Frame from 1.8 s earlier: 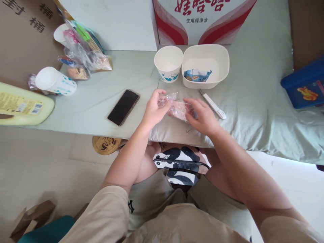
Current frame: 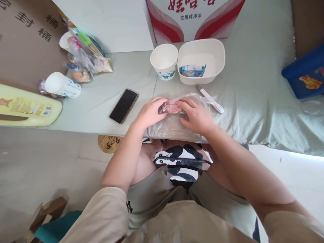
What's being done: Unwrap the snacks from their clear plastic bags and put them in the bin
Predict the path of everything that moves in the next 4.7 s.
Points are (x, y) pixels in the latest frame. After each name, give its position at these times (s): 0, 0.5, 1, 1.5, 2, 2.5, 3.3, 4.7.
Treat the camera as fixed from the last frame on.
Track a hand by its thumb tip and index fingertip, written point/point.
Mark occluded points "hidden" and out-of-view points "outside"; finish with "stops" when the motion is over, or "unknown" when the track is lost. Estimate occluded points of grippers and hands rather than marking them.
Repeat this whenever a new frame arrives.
red snack packet: (173, 107) (176, 111) (178, 109) (193, 99) (189, 102) (229, 44) hidden (211, 62)
clear plastic wrap: (178, 116) (173, 122) (174, 122) (178, 117) (177, 122) (182, 112) (183, 110) (186, 117)
left hand: (166, 115)/(170, 102) (158, 102)/(161, 103) (167, 102)/(168, 103) (171, 98)/(173, 95) (172, 101)/(176, 99) (166, 99)/(172, 97) (167, 99)/(171, 100) (171, 97)/(173, 92)
right hand: (182, 116)/(173, 104) (180, 115)/(173, 107) (180, 115)/(174, 103) (185, 106)/(185, 96) (180, 108)/(183, 99) (213, 64)/(239, 27) unknown

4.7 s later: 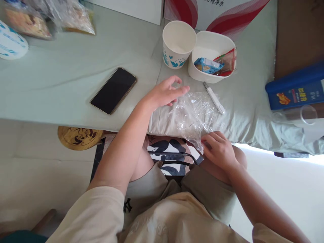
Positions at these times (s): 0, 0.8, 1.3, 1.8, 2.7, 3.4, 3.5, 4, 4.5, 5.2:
clear plastic wrap: (195, 115) (189, 107) (191, 112) (196, 109) (192, 101) (189, 100) (189, 100) (187, 103) (185, 101) (189, 116)
left hand: (184, 90)/(184, 85) (194, 140)/(201, 132) (175, 107)/(177, 110) (175, 98)/(172, 99) (169, 100)/(168, 87) (166, 87)/(165, 83) (166, 86)/(163, 83) (166, 86)/(161, 82) (162, 86)/(159, 82) (170, 95)/(175, 89)
right hand: (203, 140)/(202, 144) (199, 139)/(199, 143) (199, 145)/(201, 137) (219, 130)/(214, 129) (232, 96)/(223, 104) (227, 99)/(221, 105) (227, 100)/(220, 105) (224, 105)/(219, 109) (218, 108)/(226, 100) (210, 110)/(214, 100)

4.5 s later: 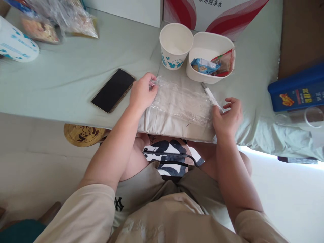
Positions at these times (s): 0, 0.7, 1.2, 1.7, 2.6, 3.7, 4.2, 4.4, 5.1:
clear plastic wrap: (182, 101) (185, 116) (184, 117) (187, 103) (191, 101) (188, 104) (191, 100) (199, 98) (199, 96)
left hand: (159, 87)/(156, 82) (167, 95)/(171, 90) (176, 100)/(177, 91) (185, 95)/(183, 94) (177, 95)/(180, 92) (176, 96)/(174, 91) (181, 94)/(179, 81) (185, 103)/(184, 98) (178, 92)/(180, 89)
right hand: (216, 108)/(224, 101) (206, 111)/(210, 101) (183, 117)/(186, 109) (195, 93)/(196, 99) (204, 102)/(203, 100) (214, 96)/(211, 89) (198, 102)/(207, 89) (215, 96)/(215, 87) (212, 97)/(210, 93)

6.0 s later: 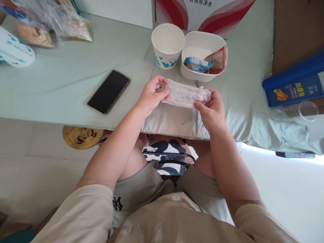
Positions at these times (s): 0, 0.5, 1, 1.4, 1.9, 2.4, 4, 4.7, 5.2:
clear plastic wrap: (185, 95) (188, 94) (184, 98) (166, 80) (173, 19) (167, 47) stops
yellow snack in clear plastic: (78, 29) (78, 29) (78, 29) (78, 29) (78, 29) hidden (67, 29) (38, 10) (47, 20)
left hand: (169, 90)/(166, 84) (190, 103)/(187, 91) (188, 92)/(180, 97) (171, 82)/(163, 80) (163, 41)/(166, 27) unknown
right hand: (194, 102)/(201, 94) (189, 103)/(193, 106) (187, 98)/(191, 100) (183, 93)/(183, 96) (181, 95)/(178, 104) (176, 92)/(171, 100) (172, 100)/(170, 106) stops

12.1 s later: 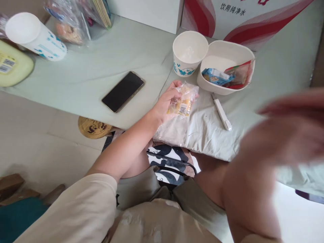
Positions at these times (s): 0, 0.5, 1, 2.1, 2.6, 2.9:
yellow snack in clear plastic: (183, 100) (183, 106) (190, 111) (194, 94) (178, 82) (190, 91)
white utility knife: (222, 113) (222, 113) hidden hidden (211, 109) (199, 104)

